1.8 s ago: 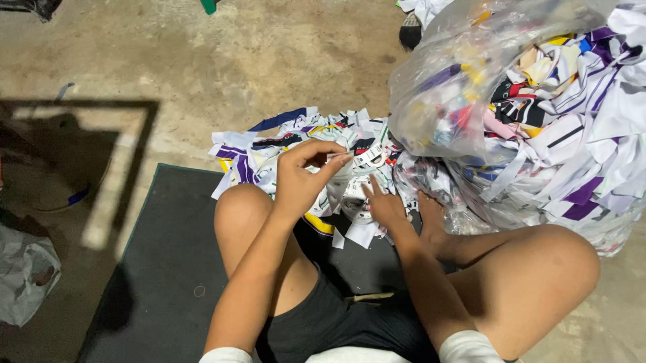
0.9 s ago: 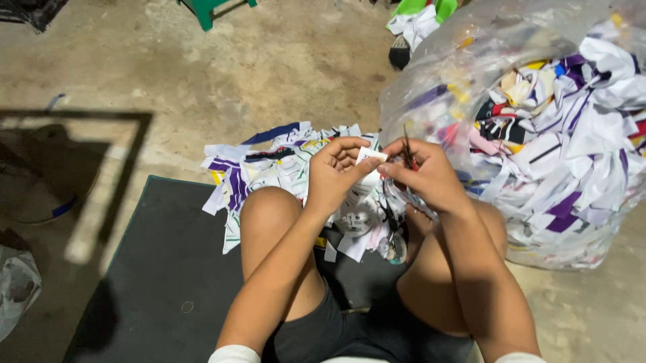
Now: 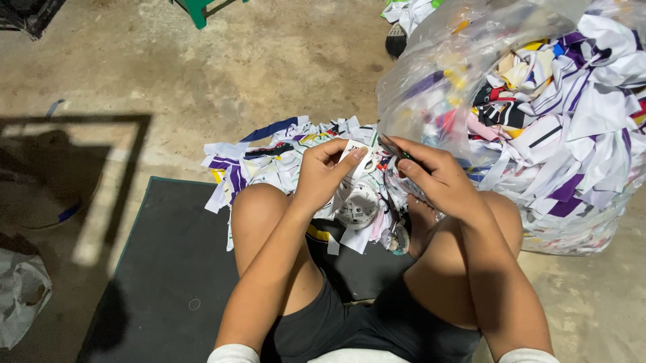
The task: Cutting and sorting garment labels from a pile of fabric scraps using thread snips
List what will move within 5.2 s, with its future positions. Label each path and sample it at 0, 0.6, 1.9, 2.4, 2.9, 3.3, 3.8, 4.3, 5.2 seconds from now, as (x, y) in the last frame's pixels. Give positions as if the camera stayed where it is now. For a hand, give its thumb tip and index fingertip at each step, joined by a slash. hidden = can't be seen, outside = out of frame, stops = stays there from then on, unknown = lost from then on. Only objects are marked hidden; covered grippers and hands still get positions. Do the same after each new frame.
thread snips with red and green handles: (400, 153) (382, 155) (380, 159) (389, 152) (382, 159) stops
white printed label ribbon: (354, 159) (358, 164) (362, 168) (363, 165) (363, 169) (363, 170) (364, 168) (367, 172) (369, 171)
left hand: (363, 152)/(363, 149) (367, 155)/(373, 151) (368, 158)/(375, 155) (369, 155)/(378, 153) (370, 158)/(379, 157) (369, 158)/(379, 160) (370, 158)/(380, 158) (373, 164)/(380, 161) (373, 164)/(381, 163)
right hand: (399, 162)/(384, 141) (393, 165)/(378, 147) (398, 167)/(381, 156) (403, 160)/(388, 149) stops

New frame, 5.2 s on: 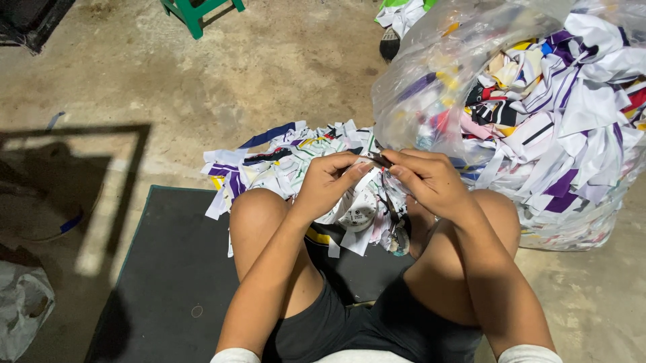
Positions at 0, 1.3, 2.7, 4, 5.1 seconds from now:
left hand: (367, 164)/(375, 164) (367, 168)/(375, 169) (372, 172)/(379, 174) (372, 174)/(376, 179) (372, 175)/(377, 179)
right hand: (395, 166)/(377, 151) (388, 170)/(372, 157) stops

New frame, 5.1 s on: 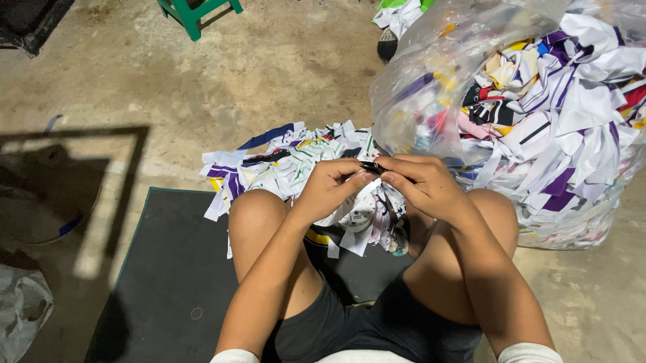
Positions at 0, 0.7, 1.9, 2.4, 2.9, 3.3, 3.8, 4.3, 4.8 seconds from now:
thread snips with red and green handles: (372, 167) (374, 168) (398, 163) (396, 173) (393, 172) (419, 148) (533, 106) (571, 127) (568, 119)
white printed label ribbon: (365, 184) (366, 183) (363, 177) (362, 177) (357, 189) (376, 171) (400, 106) (344, 100) (338, 117)
left hand: (370, 175)/(375, 180) (368, 175)/(375, 177) (367, 168)/(373, 165) (357, 153)/(361, 153) (373, 177)/(372, 161) (366, 168)/(376, 154) (315, 120)/(318, 90) (184, 78)/(167, 84) (148, 109)/(154, 116)
right hand: (387, 172)/(370, 160) (387, 172)/(370, 158) (378, 176)/(381, 163) (377, 176)/(377, 175) (378, 185)/(379, 183) (397, 161)/(398, 157) (514, 102)/(520, 109) (559, 117)/(562, 134) (548, 115)/(549, 123)

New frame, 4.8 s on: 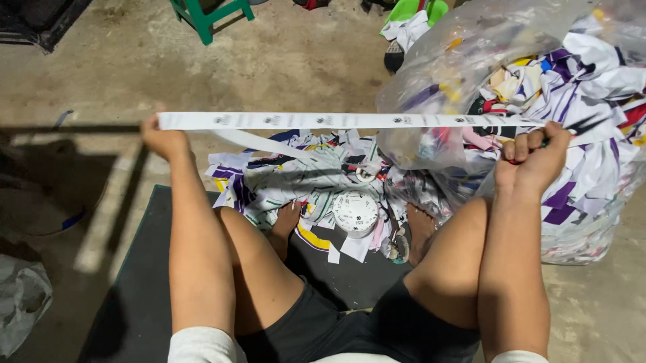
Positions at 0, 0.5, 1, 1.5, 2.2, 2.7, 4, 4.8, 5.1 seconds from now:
thread snips with red and green handles: (565, 132) (424, 126) (440, 133) (424, 122) (483, 124) (414, 137) (425, 139) (403, 141) (400, 147)
white printed label ribbon: (343, 121) (378, 150) (356, 120) (372, 131) (360, 126) (367, 138) (382, 155) (350, 144) (348, 138)
left hand: (159, 105)/(164, 113) (362, 166)/(358, 119) (369, 122)/(367, 128) (375, 135)/(377, 135) (348, 129)/(351, 125) (368, 148)/(368, 138) (383, 170)/(395, 154) (356, 142)/(359, 113) (351, 143)/(352, 111)
right hand: (547, 128)/(547, 135) (408, 140)/(413, 137) (419, 129)/(411, 125) (405, 129)/(391, 114) (471, 113)/(465, 100) (391, 147)/(380, 125) (403, 143)/(390, 135) (405, 146)/(399, 138) (398, 152)/(399, 148)

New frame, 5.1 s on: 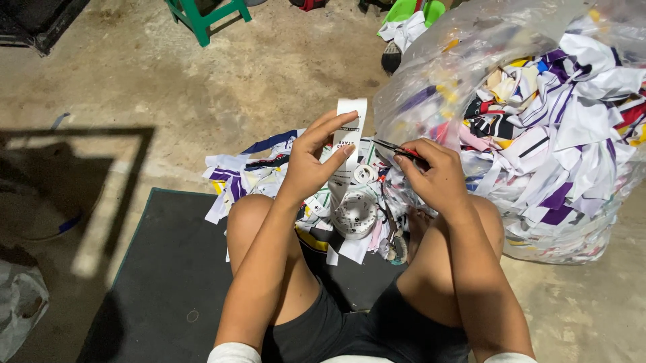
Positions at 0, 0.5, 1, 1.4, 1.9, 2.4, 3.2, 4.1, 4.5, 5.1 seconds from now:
thread snips with red and green handles: (400, 150) (403, 155) (406, 155) (411, 160) (408, 154) (404, 161) (394, 165) stops
white printed label ribbon: (347, 141) (350, 136) (376, 146) (376, 168) (359, 158) (364, 161) (370, 170) stops
left hand: (350, 146)/(352, 114) (349, 151)/(350, 104) (376, 163)/(373, 122) (379, 164)/(386, 142) (368, 152)/(366, 131) (374, 161)/(373, 141) (380, 170)/(384, 151) stops
right hand: (398, 154)/(399, 151) (396, 161)/(395, 154) (376, 166)/(382, 163) (387, 169)/(390, 165) (394, 157)/(396, 156) (404, 160)/(409, 165) (400, 156)/(411, 169) stops

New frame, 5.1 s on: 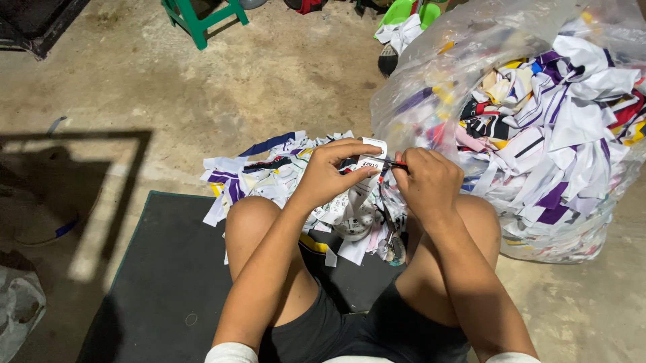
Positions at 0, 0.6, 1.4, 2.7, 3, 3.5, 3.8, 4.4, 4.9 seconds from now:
thread snips with red and green handles: (392, 163) (392, 163) (390, 164) (390, 165) (390, 164) (417, 154) (429, 142) (437, 134) (427, 142)
white printed label ribbon: (367, 169) (368, 169) (373, 171) (373, 172) (373, 171) (360, 170) (369, 178) (384, 182) (360, 168)
single white garment label: hidden hidden hidden hidden hidden (363, 130) (378, 136) (391, 140) (375, 140)
left hand: (378, 170)/(381, 150) (377, 170)/(381, 150) (383, 173)/(386, 153) (382, 174)/(386, 153) (382, 174)/(386, 153) (370, 161)/(366, 130) (385, 172)/(387, 139) (393, 181)/(401, 148) (372, 163)/(367, 120)
right hand: (395, 155)/(408, 170) (395, 155)/(409, 169) (395, 155)/(407, 172) (391, 158)/(405, 170) (392, 158)/(406, 170) (413, 153)/(420, 159) (407, 145)/(403, 143) (405, 148)/(409, 139) (393, 158)/(393, 142)

